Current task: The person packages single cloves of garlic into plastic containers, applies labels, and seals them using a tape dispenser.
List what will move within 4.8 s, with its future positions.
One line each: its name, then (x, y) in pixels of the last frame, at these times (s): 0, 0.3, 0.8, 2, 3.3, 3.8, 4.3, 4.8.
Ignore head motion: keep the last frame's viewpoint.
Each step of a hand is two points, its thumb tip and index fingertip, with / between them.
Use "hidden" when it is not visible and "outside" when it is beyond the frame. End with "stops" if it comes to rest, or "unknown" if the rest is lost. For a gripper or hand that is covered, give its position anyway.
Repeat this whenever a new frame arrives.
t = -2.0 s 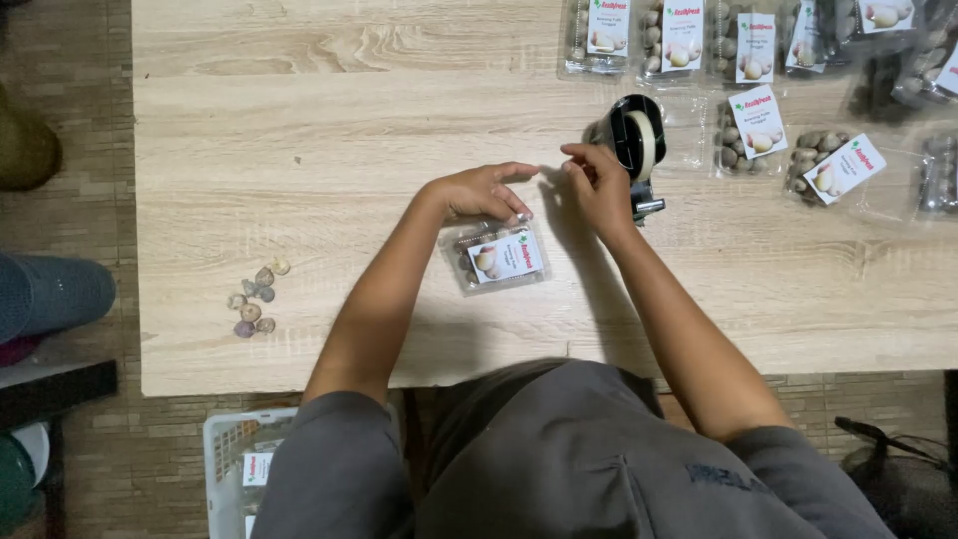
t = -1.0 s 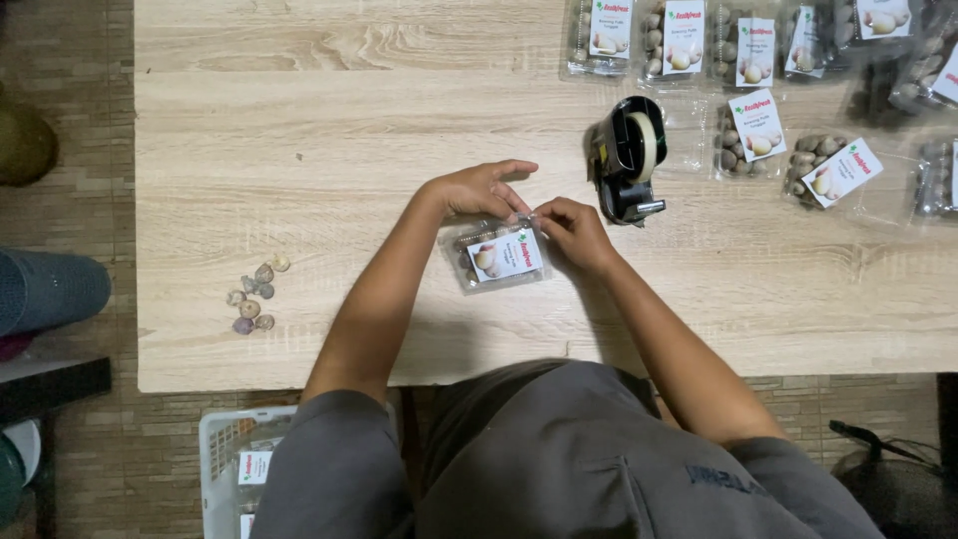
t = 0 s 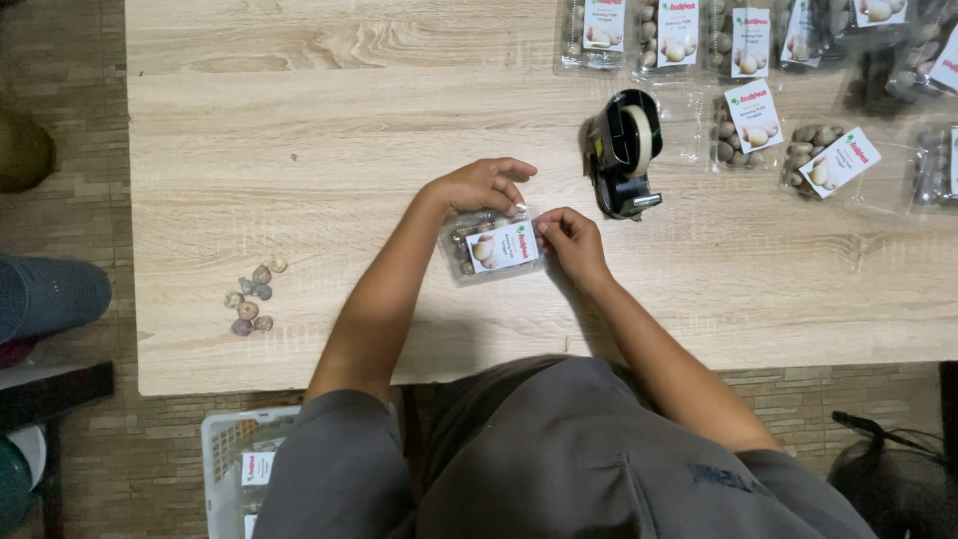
clear labeled garlic container: (495, 247) (497, 247) (499, 245) (504, 234) (518, 205) stops
left hand: (510, 219)/(534, 176) (511, 218)/(536, 178) (512, 215)/(533, 176) (527, 186)/(525, 191) (510, 155)/(515, 152) (506, 161)/(510, 161) (495, 158)/(494, 160) (480, 156)/(480, 168)
right hand: (540, 224)/(535, 223) (544, 221)/(542, 219) (545, 224)/(533, 221) (533, 187)/(532, 198) (557, 223)/(550, 232) stops

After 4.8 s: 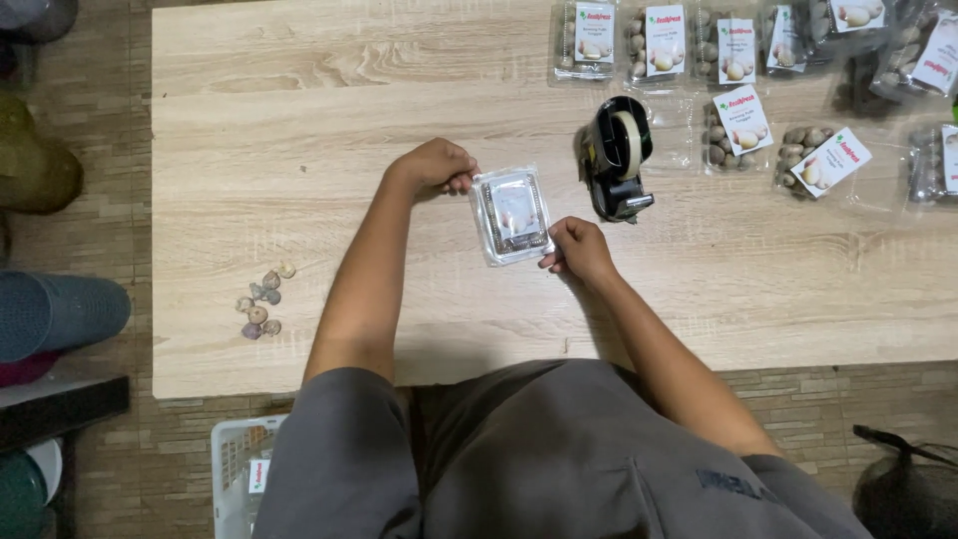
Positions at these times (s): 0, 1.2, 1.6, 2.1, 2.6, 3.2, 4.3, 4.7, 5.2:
clear labeled garlic container: (512, 216) (519, 210) (516, 197) (504, 203) (501, 195) (497, 187) (504, 191) stops
strip of clear tape: hidden hidden hidden hidden hidden hidden (649, 240) (649, 261) (659, 276)
left hand: (476, 166)/(476, 178) (527, 167)/(527, 170) (505, 152)/(509, 155) (471, 176)/(474, 172) (460, 175)/(466, 174) (456, 171)/(452, 164) (632, 215)/(623, 224) (642, 221)/(642, 227) (652, 225)/(640, 229)
right hand: (552, 231)/(546, 236) (555, 229)/(549, 236) (567, 219)/(562, 217) (553, 221)/(549, 222) (557, 225)/(560, 220) (662, 172)/(658, 169) (655, 265)/(651, 272) (651, 298)/(647, 301) (665, 322)/(662, 323)

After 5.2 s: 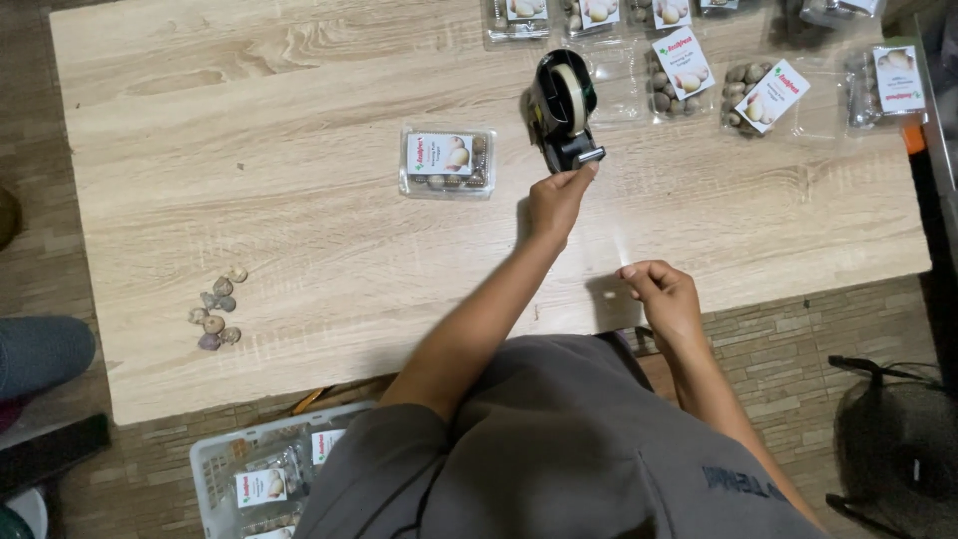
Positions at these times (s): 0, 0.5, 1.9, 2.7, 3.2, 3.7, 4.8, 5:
strip of clear tape: (611, 222) (593, 226) (490, 149) (492, 159) (483, 167) (480, 157) (504, 155) (501, 155)
left hand: (595, 168)/(587, 176) (586, 179)/(585, 176) (497, 98)/(496, 100) (501, 106)/(497, 82) (469, 164)/(456, 133) (460, 145)/(467, 134) (488, 146)/(490, 134) (485, 155)/(488, 139)
right hand: (624, 268)/(621, 269) (602, 277)/(597, 281) (485, 196)/(488, 197) (481, 202)/(484, 204) (483, 204)/(480, 206) (488, 200)/(483, 196) (515, 188)/(513, 189) (527, 184)/(517, 193)

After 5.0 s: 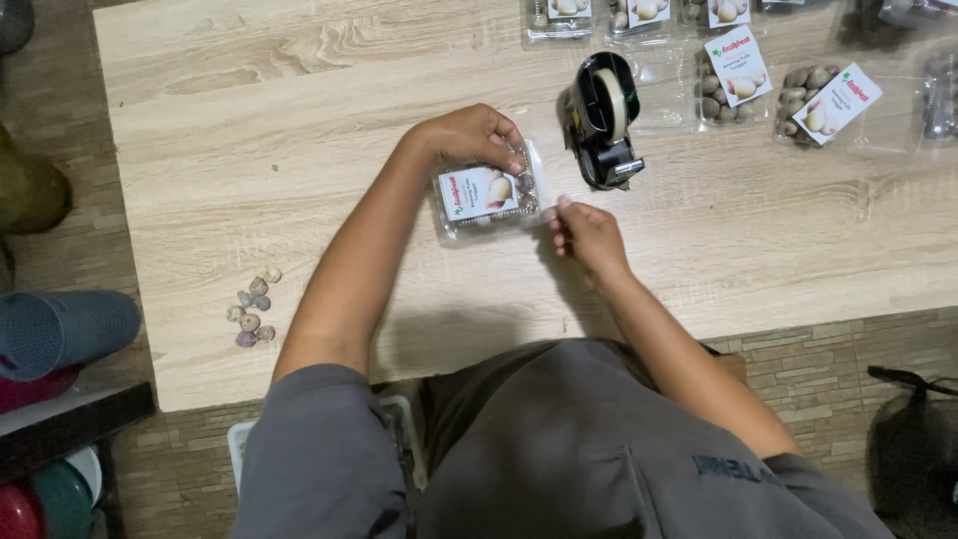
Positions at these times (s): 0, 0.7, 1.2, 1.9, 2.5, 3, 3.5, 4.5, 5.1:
clear labeled garlic container: (489, 192) (493, 209) (496, 205) (500, 202) (504, 202) (501, 198) (501, 197) (508, 192) (534, 220)
strip of clear tape: (537, 174) (547, 194) (550, 193) (553, 190) (555, 190) (555, 186) (554, 184) (565, 172) (609, 191)
left hand: (521, 174)/(525, 156) (524, 198)/(534, 180) (527, 195)/(535, 174) (528, 188)/(536, 170) (533, 188)/(541, 170) (533, 186)/(539, 168) (534, 182)/(538, 164) (542, 170)/(541, 156) (577, 182)/(574, 175)
right hand: (562, 201)/(552, 209) (538, 153)/(534, 149) (550, 168)/(546, 165) (554, 167)/(553, 166) (563, 171)/(559, 165) (589, 164)/(561, 168) (555, 163)/(552, 166) (574, 170)/(571, 166) (617, 167)/(612, 163)

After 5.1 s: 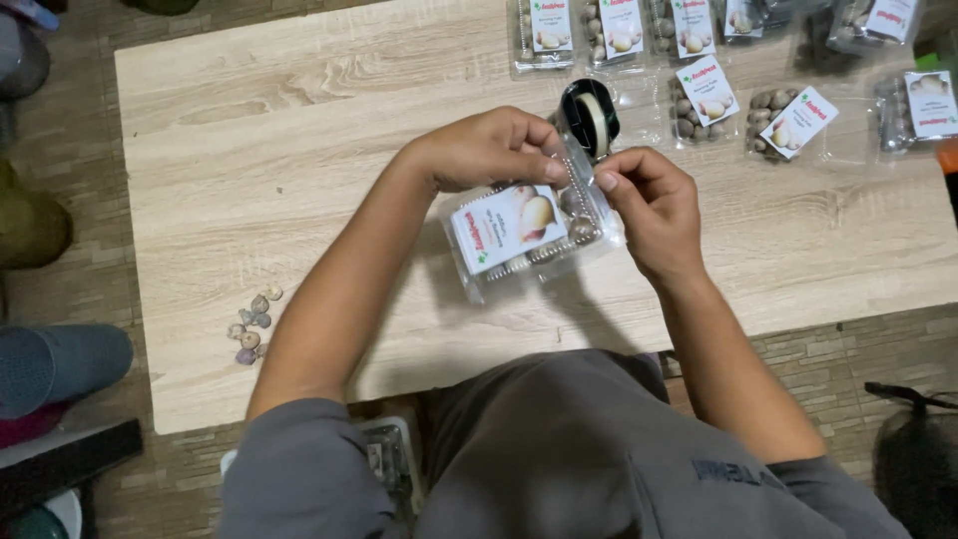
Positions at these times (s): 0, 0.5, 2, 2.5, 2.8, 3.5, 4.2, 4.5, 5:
clear labeled garlic container: (528, 222) (550, 293) (548, 335) (548, 322) (551, 310) (599, 244) (577, 289) (574, 282) (579, 248)
strip of clear tape: (596, 192) (651, 261) (659, 309) (660, 288) (659, 274) hidden hidden hidden hidden
left hand: (567, 181)/(563, 177) (601, 228)/(623, 216) (619, 284)/(632, 261) (616, 258)/(625, 246) (623, 247)/(622, 231) (581, 158)/(561, 158) (634, 161)/(616, 178) (644, 159)/(620, 172) (591, 157)/(570, 165)
right hand: (602, 172)/(597, 168) (656, 230)/(648, 222) (646, 258)/(640, 265) (668, 259)/(662, 234) (650, 241)/(645, 256) (607, 253)/(602, 182) (593, 287)/(574, 223) (590, 277)/(566, 208) (594, 245)/(576, 180)

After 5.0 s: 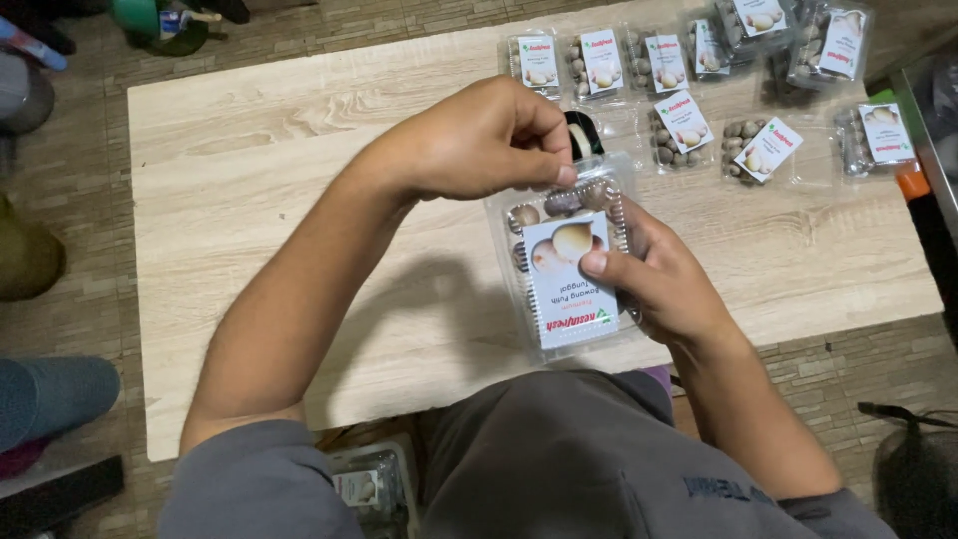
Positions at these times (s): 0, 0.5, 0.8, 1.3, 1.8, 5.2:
clear labeled garlic container: (569, 262) (570, 263) (563, 244) (541, 195) (457, 230) hidden
left hand: (577, 179)/(559, 187) (561, 180)/(555, 182) (544, 196)/(556, 174) (506, 271)/(481, 174) (425, 298)/(433, 233) (452, 256)/(444, 252)
right hand: (583, 259)/(565, 202) (585, 249)/(553, 188) (624, 159)/(551, 180) (603, 177)/(575, 121) (506, 197)/(470, 146) outside

